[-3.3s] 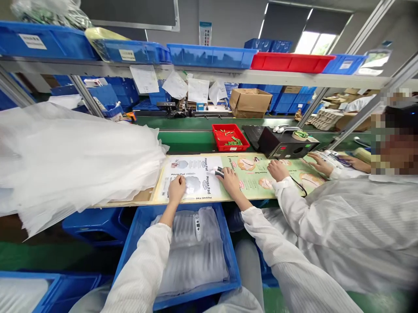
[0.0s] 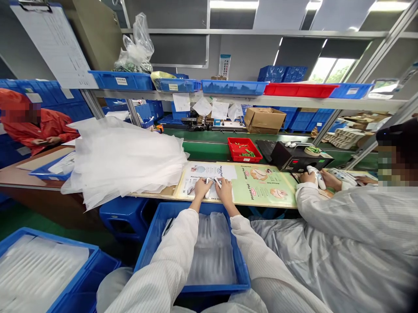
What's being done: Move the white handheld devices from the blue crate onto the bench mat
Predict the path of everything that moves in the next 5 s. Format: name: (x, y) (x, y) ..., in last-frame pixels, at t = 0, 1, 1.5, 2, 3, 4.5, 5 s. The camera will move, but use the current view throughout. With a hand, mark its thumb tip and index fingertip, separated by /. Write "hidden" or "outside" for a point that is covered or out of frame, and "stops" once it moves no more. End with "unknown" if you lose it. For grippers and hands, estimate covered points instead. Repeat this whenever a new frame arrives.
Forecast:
white foam sheet: (208, 250) (208, 250) (208, 250) (203, 251) (139, 133) (144, 169) (133, 162)
white handheld device: (219, 184) (267, 176) hidden hidden hidden hidden hidden
white handheld device: (208, 183) (261, 178) hidden hidden hidden hidden hidden
left hand: (211, 182)/(207, 183) (205, 181)/(207, 181) (208, 186)/(210, 185) (204, 224)/(205, 218) (143, 111)/(127, 110) (132, 170)/(143, 159) (135, 137)/(138, 125)
right hand: (217, 183)/(218, 181) (265, 180)/(270, 176) (234, 185)/(235, 181) (233, 185)/(233, 182) (233, 185)/(234, 182) (164, 160)/(163, 146) (168, 147)/(173, 143)

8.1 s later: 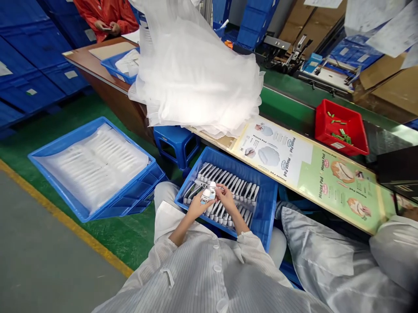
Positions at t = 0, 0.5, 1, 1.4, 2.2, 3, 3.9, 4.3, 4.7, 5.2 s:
white handheld device: (206, 197) (204, 193) (203, 193) (251, 168) hidden (287, 151) hidden hidden hidden hidden
white handheld device: (212, 189) (205, 184) (205, 186) (256, 174) hidden (294, 152) hidden hidden hidden hidden
white handheld device: hidden hidden (211, 186) (279, 182) (282, 158) (302, 155) (370, 186) stops
white handheld device: hidden hidden hidden hidden hidden hidden hidden (230, 202) (230, 204) (253, 188)
left hand: (213, 200)/(210, 196) (208, 194)/(204, 196) (208, 195)/(205, 197) (258, 172)/(254, 165) unknown

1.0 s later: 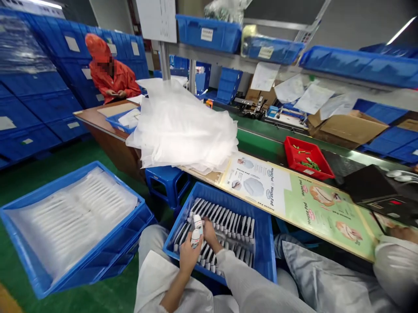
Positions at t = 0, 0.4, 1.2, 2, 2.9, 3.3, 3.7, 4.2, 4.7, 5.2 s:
white handheld device: (196, 235) (239, 200) hidden (269, 181) hidden hidden hidden hidden hidden hidden
white handheld device: (198, 225) (245, 206) hidden (275, 182) hidden hidden hidden hidden hidden hidden
white handheld device: (204, 224) (266, 213) (266, 188) (282, 183) (348, 208) (348, 208) (348, 208) (348, 208) (348, 208) hidden
white handheld device: hidden hidden hidden hidden hidden (228, 243) (227, 246) (245, 222) (262, 176) (267, 183)
left hand: (201, 236)/(198, 239) (246, 204)/(242, 197) unknown
right hand: (199, 225)/(202, 223) (272, 204)/(268, 201) (269, 181)/(271, 178) (272, 187)/(272, 175) (261, 189)/(267, 183) (261, 187)/(266, 183) (262, 188)/(266, 183) (263, 189)/(267, 184) (268, 187)/(266, 184) (268, 186)/(269, 182)

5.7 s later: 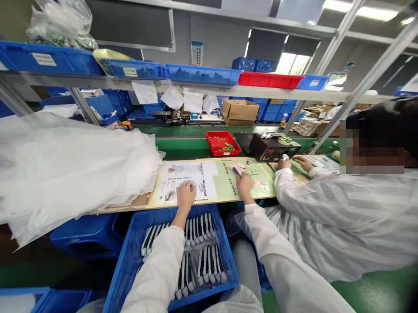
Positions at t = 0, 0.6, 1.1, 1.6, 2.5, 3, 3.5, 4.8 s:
white handheld device: (238, 171) (240, 172) (241, 172) (240, 172) (212, 179) (256, 165) (248, 167) hidden
white handheld device: hidden (203, 241) (205, 247) (210, 239) (209, 182) (253, 167) (244, 168) hidden
white handheld device: hidden hidden hidden hidden hidden hidden (195, 249) (191, 184)
white handheld device: hidden hidden hidden hidden hidden hidden (204, 258) (207, 184)
left hand: (192, 186)/(194, 187) (207, 247)/(205, 246) (201, 255)/(199, 251) (204, 241)/(200, 241) (202, 178)/(202, 177) (212, 181)/(208, 175) (198, 256)/(199, 256) (197, 185)/(194, 190)
right hand: (237, 176)/(239, 176) (243, 176)/(245, 173) (242, 175)/(244, 172) (242, 177)/(244, 172) (212, 184)/(212, 175) (254, 170)/(264, 166) (204, 253)/(202, 254) (206, 188)/(208, 182)

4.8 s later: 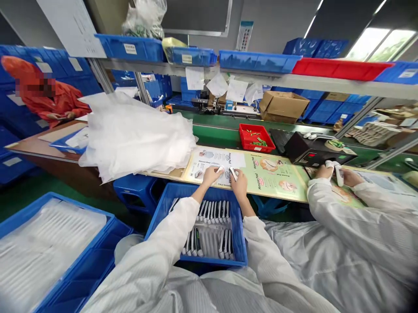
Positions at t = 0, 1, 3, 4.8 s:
white handheld device: (218, 170) (289, 172) hidden hidden
white handheld device: (233, 174) (295, 171) hidden hidden
white handheld device: hidden hidden (212, 201) (234, 169)
left hand: (223, 172)/(220, 176) (217, 172)/(216, 169) (231, 197)/(229, 193) unknown
right hand: (232, 177)/(235, 173) (288, 172)/(300, 172) unknown

